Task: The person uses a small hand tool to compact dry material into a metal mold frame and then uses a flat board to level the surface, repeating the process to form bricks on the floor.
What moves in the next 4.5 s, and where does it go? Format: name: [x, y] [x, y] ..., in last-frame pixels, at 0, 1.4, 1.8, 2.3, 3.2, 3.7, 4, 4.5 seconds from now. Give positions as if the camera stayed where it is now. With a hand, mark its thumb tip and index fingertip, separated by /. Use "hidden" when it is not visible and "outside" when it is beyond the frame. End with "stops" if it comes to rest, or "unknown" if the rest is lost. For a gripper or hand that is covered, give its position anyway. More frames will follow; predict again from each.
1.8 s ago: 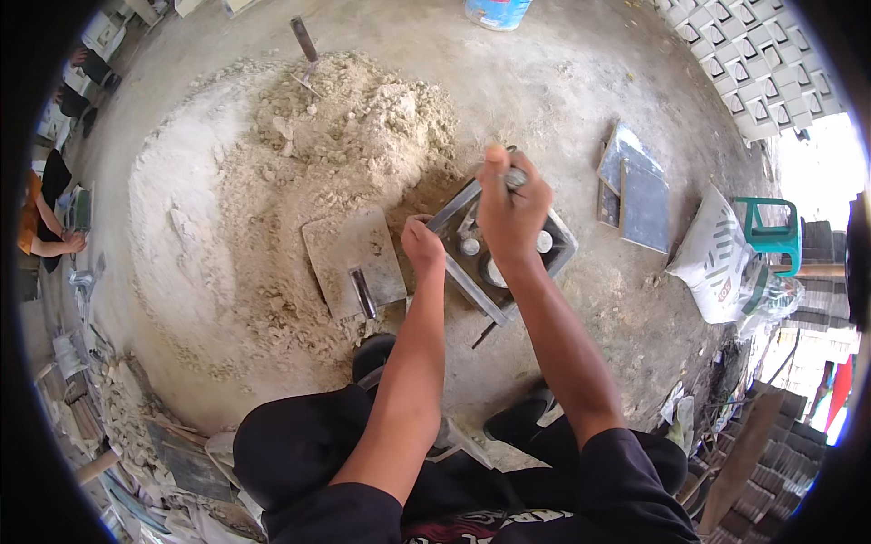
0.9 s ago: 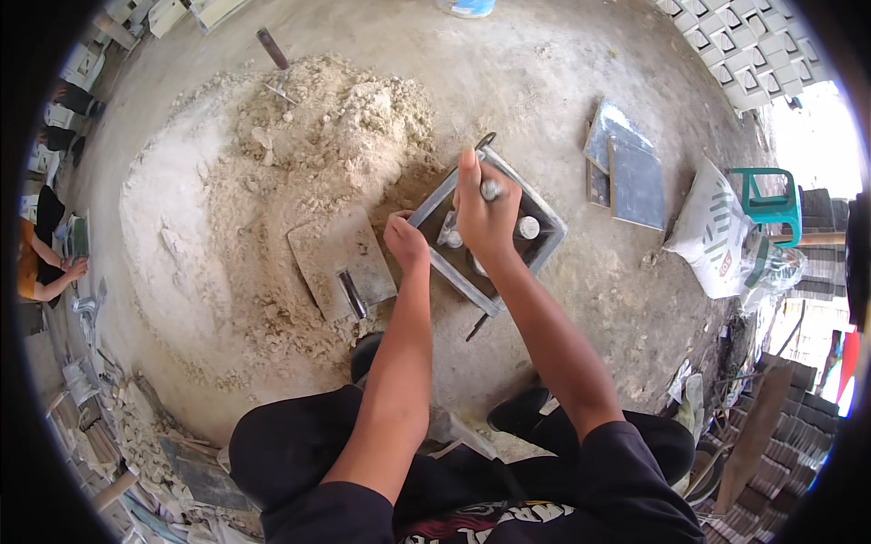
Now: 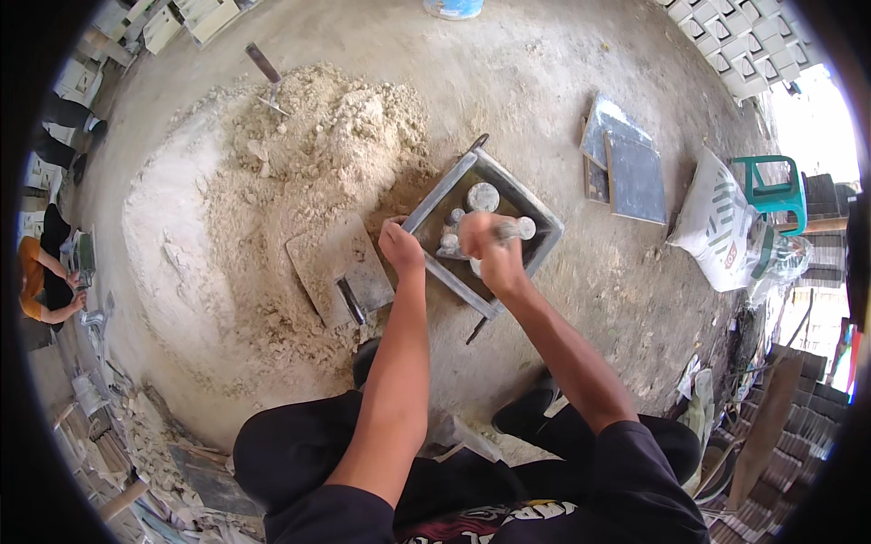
small metal tamping hammer: [501, 233] [530, 197] [521, 186] [502, 168] [519, 183] [547, 197] [533, 200] [490, 205]
left hand: [391, 221]/[408, 218] [454, 221]/[453, 204] [455, 222]/[455, 209] [455, 223]/[449, 208] [453, 220]/[448, 208] [454, 220]/[448, 209] [439, 211]/[440, 200] [419, 207]/[421, 190]
right hand: [470, 217]/[480, 251] [515, 156]/[504, 203] [502, 151]/[496, 188] [478, 136]/[479, 170] [491, 169]/[499, 201] [517, 189]/[528, 221] [496, 191]/[510, 220] [457, 202]/[479, 218]

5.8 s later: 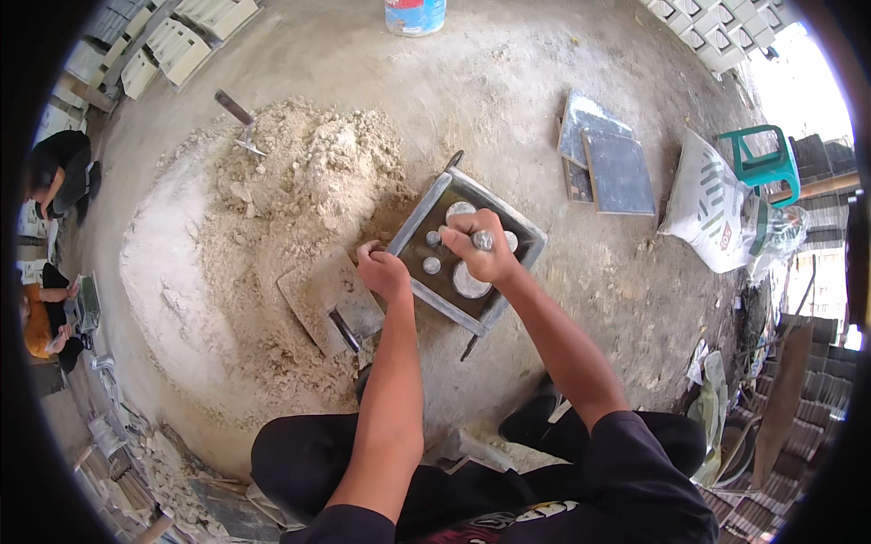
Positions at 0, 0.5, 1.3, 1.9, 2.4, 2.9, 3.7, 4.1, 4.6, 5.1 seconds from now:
small metal tamping hammer: [479, 241] [493, 232] [467, 156] [494, 161] [508, 169] [538, 181] [539, 206] [531, 203] [523, 204] [535, 209]
left hand: [370, 255]/[373, 247] [371, 254]/[375, 247] [371, 253]/[376, 247] [370, 252]/[375, 246] [377, 235]/[372, 241] [412, 230]/[387, 242] [404, 226]/[389, 243] stops
right hand: [442, 225]/[464, 247] [464, 193]/[464, 226] [440, 133]/[443, 164] [482, 149]/[484, 158] [488, 159]/[500, 165] [525, 147]/[522, 179] [519, 174]/[524, 207] [510, 183]/[516, 218] [497, 187]/[507, 224] [513, 189]/[518, 223]

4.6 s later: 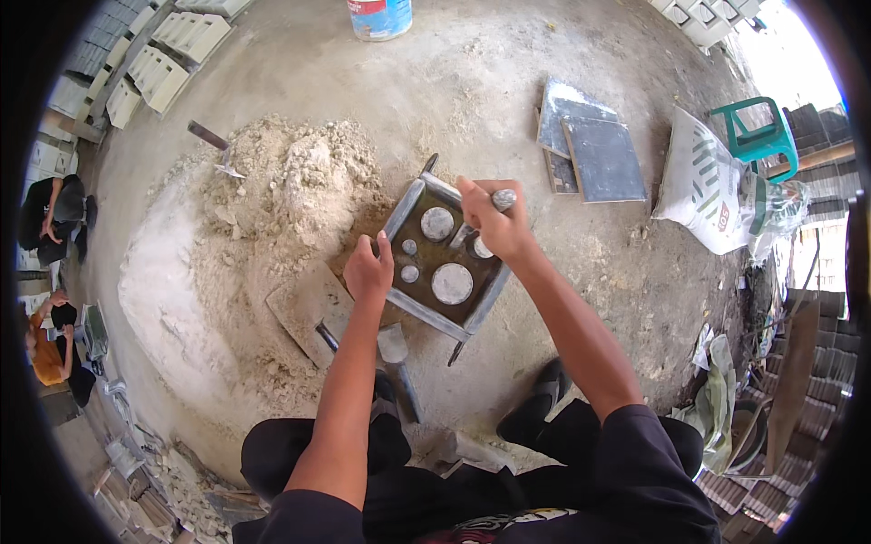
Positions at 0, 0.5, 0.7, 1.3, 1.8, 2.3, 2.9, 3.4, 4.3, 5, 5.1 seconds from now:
small metal tamping hammer: [495, 207] [507, 212] [516, 234] [506, 261] [520, 277] [507, 251] [490, 218] [503, 237] [468, 236] [482, 250] [488, 250]
left hand: [384, 235]/[374, 251] [385, 234]/[375, 250] [385, 236]/[375, 251] [385, 236]/[374, 250] [385, 236]/[375, 249] [386, 235]/[376, 249] [387, 234]/[378, 249] [388, 234]/[378, 249] [396, 236]/[380, 248] [374, 240]/[373, 258] [359, 246]/[368, 262]
right hand: [466, 192]/[481, 229] [479, 194]/[491, 227] [487, 204]/[498, 238] [465, 258]/[494, 272] [495, 244]/[507, 278] [487, 211]/[492, 249] [471, 184]/[476, 221] [491, 194]/[486, 229] [442, 210]/[447, 243] [465, 220]/[470, 254] [481, 222]/[484, 257]

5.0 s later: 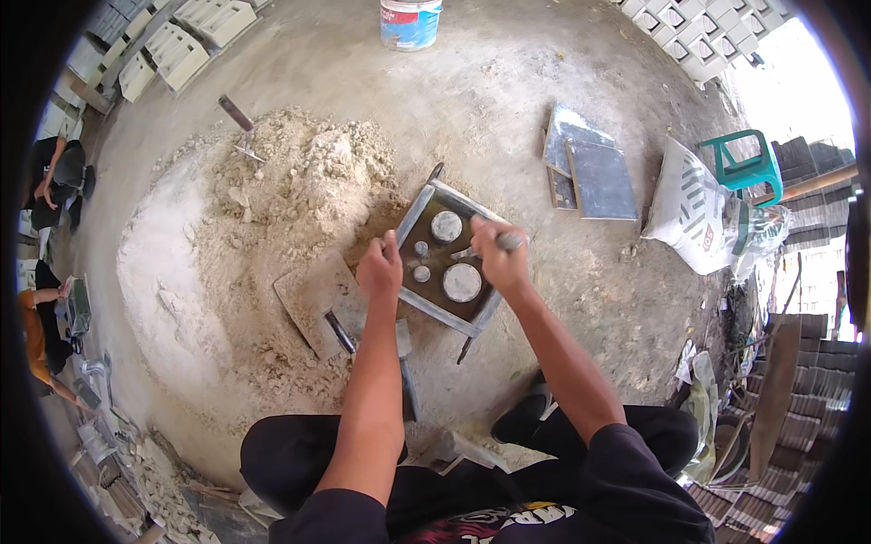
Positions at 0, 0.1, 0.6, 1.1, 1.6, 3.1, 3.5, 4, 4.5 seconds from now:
small metal tamping hammer: [499, 243] [505, 243] [512, 214] [524, 209] [458, 155] [543, 234] [545, 241] [550, 229] [512, 205]
left hand: [387, 235]/[383, 253] [371, 239]/[376, 257] [366, 244]/[372, 261] stops
right hand: [486, 216]/[487, 247] [501, 218]/[501, 250] [505, 187]/[506, 220] [505, 189]/[505, 208] [434, 155]/[453, 173] [523, 207]/[528, 232] [527, 214]/[534, 241] [533, 208]/[533, 235] [497, 192]/[503, 218]

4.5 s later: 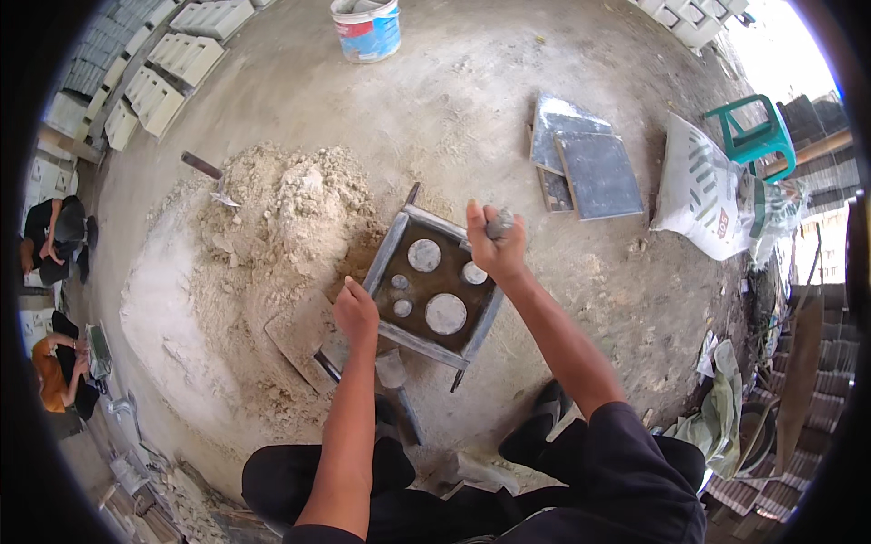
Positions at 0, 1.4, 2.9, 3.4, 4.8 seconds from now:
small metal tamping hammer: [494, 228] [443, 203] [493, 242] [497, 241] [471, 261]
right hand: [475, 215]/[486, 243] [408, 189]/[426, 213] [471, 210]/[481, 245] [465, 234]/[490, 249] [446, 235]/[454, 269]

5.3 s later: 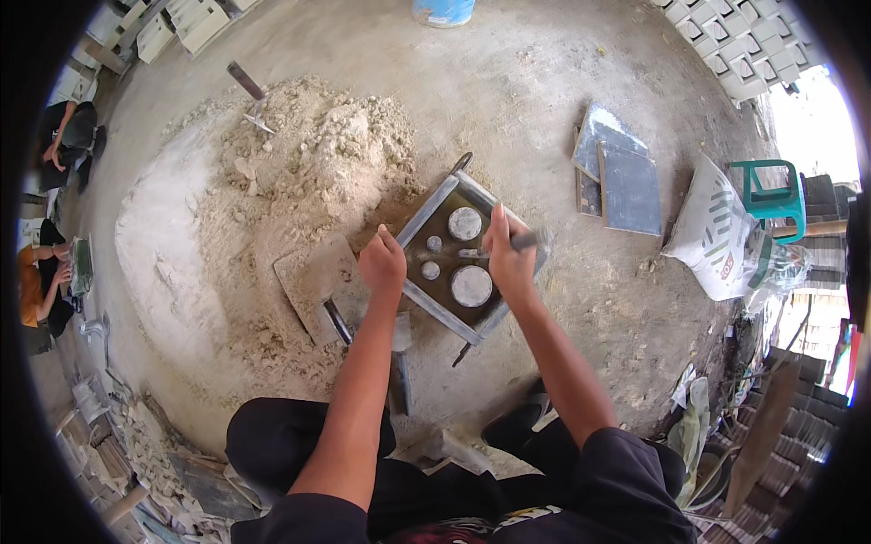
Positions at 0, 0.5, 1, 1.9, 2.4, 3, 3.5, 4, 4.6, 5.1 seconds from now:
small metal tamping hammer: [512, 243] [510, 251] [508, 249] [462, 203] [477, 203] [463, 212] [444, 247] [457, 235] [486, 263] [478, 250]
right hand: [506, 207]/[496, 244] [493, 216]/[490, 249] [487, 220]/[485, 249] [447, 185]/[449, 212] [448, 178]/[457, 214] [430, 193]/[440, 217] [409, 224]/[427, 241] [412, 227]/[431, 246] [500, 242]/[480, 259] [467, 218]/[463, 254]

